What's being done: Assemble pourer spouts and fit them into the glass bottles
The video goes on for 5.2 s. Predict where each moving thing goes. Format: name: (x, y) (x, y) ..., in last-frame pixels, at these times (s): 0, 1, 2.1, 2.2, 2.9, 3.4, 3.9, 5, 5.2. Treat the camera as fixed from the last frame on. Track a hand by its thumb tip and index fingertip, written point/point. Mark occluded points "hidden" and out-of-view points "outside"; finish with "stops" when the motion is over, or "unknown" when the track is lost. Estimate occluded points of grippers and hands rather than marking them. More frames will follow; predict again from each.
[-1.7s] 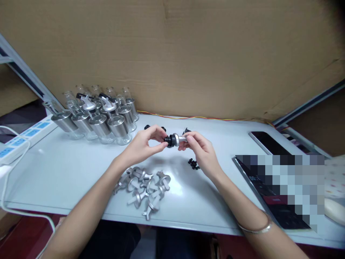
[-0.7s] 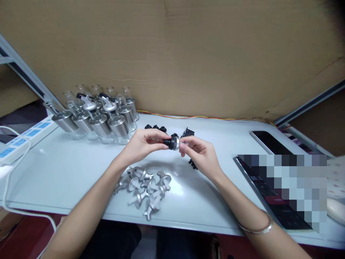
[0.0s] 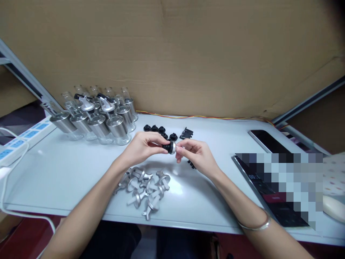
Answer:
black ribbed stopper: (169, 147) (173, 145) (172, 154) (172, 154) (172, 156) (173, 154) (174, 153) (172, 149) (171, 149)
left hand: (170, 153)/(170, 147) (172, 149)/(171, 141) (174, 160)/(168, 152) (173, 162)/(168, 153) (171, 164)/(168, 155) (173, 162)/(170, 151) (170, 158)/(175, 151) (172, 152)/(181, 143) (172, 154)/(180, 142)
right hand: (175, 148)/(176, 152) (175, 144)/(176, 143) (171, 157)/(177, 153) (170, 160)/(177, 153) (173, 162)/(175, 154) (174, 161)/(176, 151) (175, 160)/(179, 149) (173, 151)/(178, 150) (174, 151)/(176, 150)

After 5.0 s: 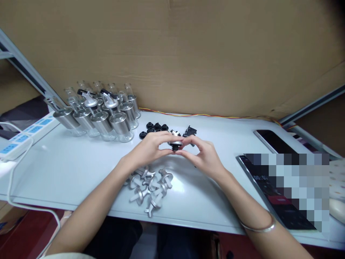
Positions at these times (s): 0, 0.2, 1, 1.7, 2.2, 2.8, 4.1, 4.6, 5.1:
black spout lever: hidden hidden (191, 141) (182, 133) (180, 135) (181, 132) (181, 131) (181, 132) (185, 132)
left hand: (175, 150)/(185, 142) (176, 153)/(184, 140) (171, 150)/(181, 145) (171, 156)/(178, 126) (173, 155)/(178, 131) (175, 153)/(179, 127) (176, 153)/(180, 126) (175, 152)/(180, 127) (179, 152)/(186, 132)
right hand: (176, 149)/(182, 149) (178, 149)/(180, 148) (195, 145)/(194, 148) (185, 140)/(188, 141) (185, 141)/(184, 141) (188, 138)/(184, 136) (179, 147)/(180, 134) (181, 146)/(181, 139) (178, 148)/(179, 140)

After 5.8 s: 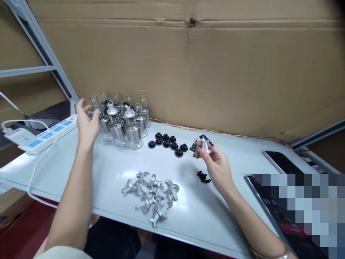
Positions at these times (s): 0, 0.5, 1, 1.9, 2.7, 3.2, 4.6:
silver pourer spout: (205, 146) (224, 143) (211, 144) (202, 147) (190, 137) (191, 139) (190, 144)
black ribbed stopper: hidden hidden (208, 151) (196, 147) (189, 145) (188, 146) hidden
black spout lever: (206, 139) (227, 137) (214, 138) (210, 145) (198, 127) (198, 129) (193, 136)
glass bottle with steel sleeve: (103, 125) (99, 121) (130, 128) (180, 160) (180, 161) (181, 163) (181, 164)
left hand: (100, 112)/(85, 100) (89, 110)/(84, 101) (133, 107)/(122, 96) (187, 151)/(185, 135) (189, 155)/(186, 130) (190, 155)/(184, 141) (187, 137)/(190, 141)
right hand: (200, 147)/(196, 144) (220, 143)/(214, 141) (204, 146)/(203, 144) (199, 148)/(202, 145) (198, 129)/(190, 136) (194, 137)/(191, 137) (192, 149)/(188, 144)

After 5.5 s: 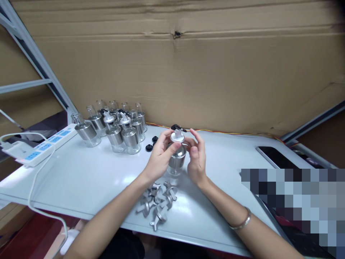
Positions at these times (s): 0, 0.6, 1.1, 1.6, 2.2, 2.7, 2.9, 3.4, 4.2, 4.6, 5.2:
silver pourer spout: (177, 135) (80, 104) (89, 117) stops
black spout lever: (179, 128) (78, 95) (88, 112) stops
glass bottle with steel sleeve: (176, 158) (99, 133) (100, 135) stops
pile of silver spouts: (157, 201) (157, 201) (157, 201) (157, 201) (152, 196) (144, 198) (144, 197) (144, 192) (148, 189) stops
silver pourer spout: hidden hidden hidden hidden hidden hidden hidden hidden (171, 179) (174, 169) (174, 165)
left hand: (182, 140)/(176, 133) (92, 105)/(86, 104) (95, 114)/(91, 118) (92, 114)/(65, 103) (148, 204)/(163, 176) (150, 160)/(145, 164) (148, 160)/(144, 164) (145, 177)/(148, 168) (154, 174)/(153, 171) (170, 168)/(170, 164) (173, 161)/(173, 161)
right hand: (191, 147)/(190, 131) (196, 144)/(193, 134) (203, 147)/(199, 140) (175, 165)/(173, 170) (168, 193)/(169, 176) (154, 246)/(138, 195) (152, 230)/(141, 197) (155, 220)/(144, 178) (178, 180)/(175, 182) (176, 168)/(177, 167) (176, 162)/(174, 160)

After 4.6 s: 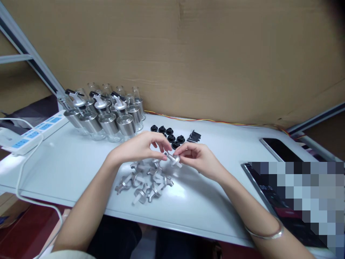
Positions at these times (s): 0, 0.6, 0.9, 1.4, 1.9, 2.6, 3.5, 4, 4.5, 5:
silver pourer spout: (174, 160) (173, 156) (171, 156) (170, 154) (168, 149) (168, 150) (169, 158) stops
small black spout cap: hidden hidden hidden hidden (198, 161) (194, 156) (178, 151) stops
left hand: (169, 159)/(169, 154) (173, 152)/(173, 151) (174, 151)/(172, 152) (173, 148)/(170, 151) (171, 143)/(170, 146) (171, 146)/(170, 147) (177, 154)/(175, 156) (176, 154)/(176, 156) (177, 155)/(176, 158) (177, 157)/(175, 161)
right hand: (176, 159)/(176, 157) (176, 153)/(173, 150) (174, 159)/(174, 157) (197, 135)/(195, 138) (198, 160)/(199, 162) (196, 157)/(194, 159) (181, 151)/(178, 149) (180, 151)/(177, 149) (179, 152)/(179, 149) (178, 153)/(181, 151)

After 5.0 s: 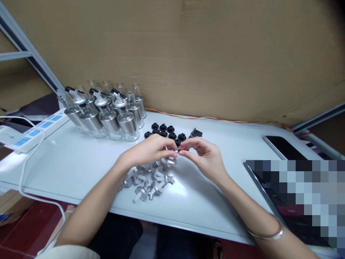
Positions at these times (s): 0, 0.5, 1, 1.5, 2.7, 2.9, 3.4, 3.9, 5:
silver pourer spout: (171, 158) (172, 151) (174, 149) (175, 152) (177, 151) (176, 150) (176, 150) (176, 151) (179, 149)
black spout lever: hidden hidden hidden hidden hidden hidden (196, 145) (196, 147) (186, 138)
left hand: (178, 155)/(176, 159) (178, 147)/(173, 149) (178, 143)/(177, 141) (180, 150)/(170, 150) (177, 143)/(176, 145) (176, 142)/(175, 145) (177, 142)/(175, 144) (177, 143)/(175, 145) (179, 146)/(177, 146)
right hand: (179, 150)/(182, 149) (178, 152)/(182, 145) (176, 154)/(177, 149) (171, 159)/(174, 155) (181, 154)/(171, 152) (182, 151)/(173, 149) (204, 144)/(198, 147) (203, 147)/(198, 149) (192, 141)/(186, 137)

